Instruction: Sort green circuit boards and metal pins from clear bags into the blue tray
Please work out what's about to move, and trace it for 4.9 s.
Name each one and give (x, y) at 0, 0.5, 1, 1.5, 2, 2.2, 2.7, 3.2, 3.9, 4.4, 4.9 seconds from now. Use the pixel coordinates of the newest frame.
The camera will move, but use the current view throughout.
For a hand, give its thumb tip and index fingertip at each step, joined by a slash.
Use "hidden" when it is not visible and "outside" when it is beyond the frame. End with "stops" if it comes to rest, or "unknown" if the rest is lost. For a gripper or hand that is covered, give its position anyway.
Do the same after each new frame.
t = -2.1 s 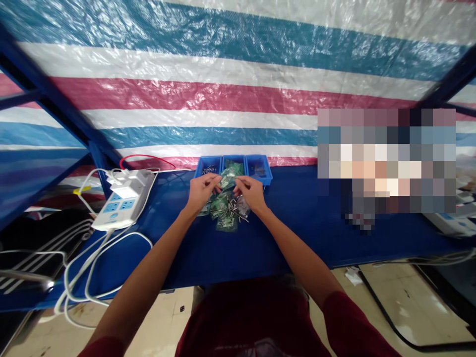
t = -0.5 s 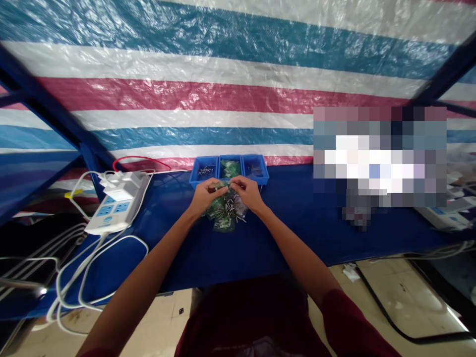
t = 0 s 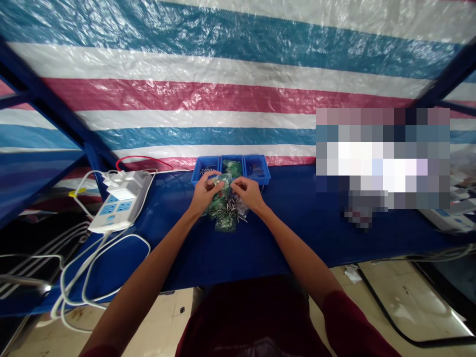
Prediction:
green circuit board in clear bag: (224, 183) (225, 184) (223, 185) (226, 185) (226, 186) (226, 185) (226, 186) (226, 186) (228, 183) (230, 163) (232, 168)
left hand: (226, 183)/(220, 175) (219, 178)/(223, 186) (224, 183)/(218, 192) (225, 185)/(219, 174) (223, 181)/(221, 178) (226, 186)/(223, 187) (221, 181)/(222, 183) (224, 184)/(221, 189) (225, 185)/(222, 184) (229, 159)/(224, 157) (218, 206)/(216, 198)
right hand: (231, 185)/(232, 189) (233, 184)/(230, 185) (235, 189)/(225, 183) (232, 185)/(232, 188) (235, 185)/(229, 184) (232, 183)/(232, 184) (233, 184)/(230, 185) (230, 182)/(235, 190) (233, 182)/(232, 186) (245, 174)/(241, 177) (229, 199)/(234, 196)

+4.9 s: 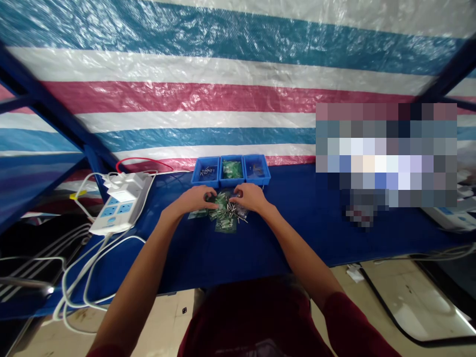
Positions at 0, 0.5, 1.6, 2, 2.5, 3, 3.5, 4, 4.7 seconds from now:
metal pin: hidden (232, 199) (226, 185) (227, 187) (222, 182) (216, 179) (224, 187) (226, 185) (218, 185)
left hand: (219, 207)/(216, 198) (222, 201)/(216, 200) (223, 187)/(223, 189) (225, 188)/(224, 191) (217, 178)/(214, 183) (219, 184)/(218, 177) (224, 187)/(221, 181) (225, 188)/(224, 190) (220, 188)/(219, 188)
right hand: (229, 200)/(234, 196) (233, 199)/(234, 199) (230, 185)/(228, 186) (229, 187)/(228, 191) (233, 179)/(232, 192) (233, 182)/(228, 181) (226, 189)/(225, 190) (230, 184)/(230, 190) (245, 189)/(246, 190)

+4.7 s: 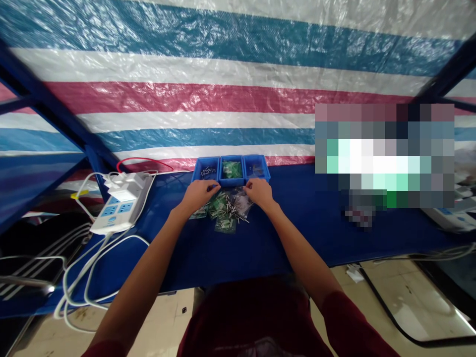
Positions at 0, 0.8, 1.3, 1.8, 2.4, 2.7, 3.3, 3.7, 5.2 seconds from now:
metal pin: hidden (228, 192) (226, 188) (226, 183) (219, 177) (224, 185) stops
left hand: (220, 187)/(219, 188) (220, 193)/(223, 190) (224, 187)/(223, 190) (223, 183)/(221, 184) (219, 181)/(220, 177) (222, 185)/(218, 177) (224, 186)/(222, 185) stops
right hand: (245, 188)/(246, 190) (230, 196)/(232, 198) (228, 191)/(229, 190) (228, 184)/(229, 189) (237, 178)/(233, 183) (227, 187)/(224, 186) (227, 185)/(226, 189) stops

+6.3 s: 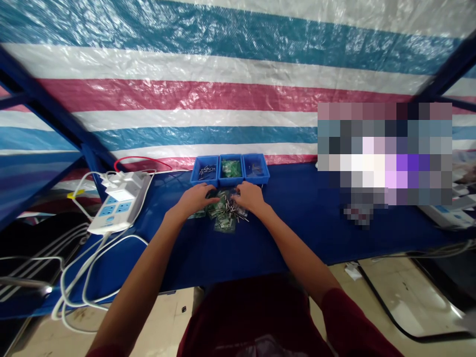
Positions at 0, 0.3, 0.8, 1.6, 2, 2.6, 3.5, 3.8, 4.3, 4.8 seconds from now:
small clear plastic bag: hidden hidden (233, 195) (228, 188) (225, 186) (225, 180) (225, 183) (228, 186) (230, 188) (245, 181)
left hand: (219, 200)/(215, 191) (220, 200)/(217, 193) (221, 196)/(218, 192) (228, 186)/(224, 187) (224, 184)/(219, 180) (222, 180)/(218, 190) (222, 180)/(220, 191) (226, 186)/(222, 187) (215, 175)/(216, 182) (214, 186)/(211, 189)
right hand: (231, 197)/(236, 194) (231, 199)/(237, 194) (233, 198)/(236, 197) (228, 181)/(230, 182) (231, 183)/(224, 182) (231, 184)/(224, 172) (228, 184)/(226, 186) (231, 181)/(229, 182) (228, 185)/(228, 189) (242, 177)/(250, 190)

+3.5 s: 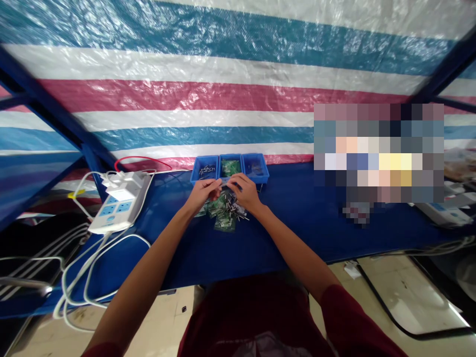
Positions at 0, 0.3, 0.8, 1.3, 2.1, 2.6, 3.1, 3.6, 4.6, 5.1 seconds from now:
small clear plastic bag: (225, 182) (228, 186) (230, 188) (245, 181) (250, 165) (252, 167) stops
left hand: (222, 180)/(220, 191) (226, 185)/(222, 187) (215, 175)/(216, 182) (214, 186)/(211, 188) (214, 186)/(214, 188) (206, 189)/(204, 192) (181, 181)/(176, 174) (177, 204)/(174, 195) (218, 184)/(215, 185) (224, 204)/(222, 197)
right hand: (228, 183)/(226, 185) (231, 181)/(229, 181) (228, 185)/(228, 189) (242, 176)/(250, 189) (247, 160)/(250, 157) (227, 161)/(228, 163) (242, 180)/(240, 184) (239, 181)/(237, 185) (252, 189)/(252, 189) (255, 202)/(253, 201)

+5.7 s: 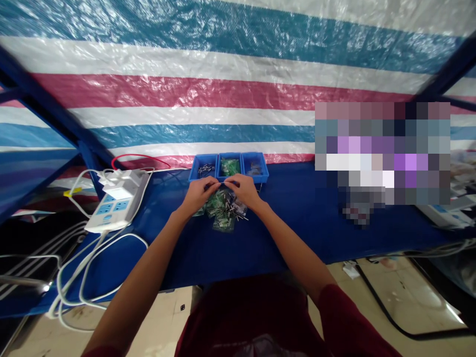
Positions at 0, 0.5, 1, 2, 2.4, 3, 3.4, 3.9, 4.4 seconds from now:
metal pin: (223, 183) (222, 182) (217, 176) (208, 173) (206, 170) hidden hidden hidden hidden
left hand: (221, 185)/(218, 188) (220, 181)/(219, 183) (218, 180)/(219, 177) (208, 172)/(210, 180) (217, 181)/(216, 177) (227, 215)/(224, 193) (224, 207)/(223, 189) (226, 204)/(223, 187) (227, 182)/(225, 176)
right hand: (226, 183)/(223, 185) (224, 181)/(225, 188) (232, 175)/(231, 188) (230, 178)/(231, 189) (236, 183)/(236, 186) (234, 210)/(236, 192) (236, 196)/(236, 194) (234, 182)/(233, 186) (236, 174)/(233, 177)

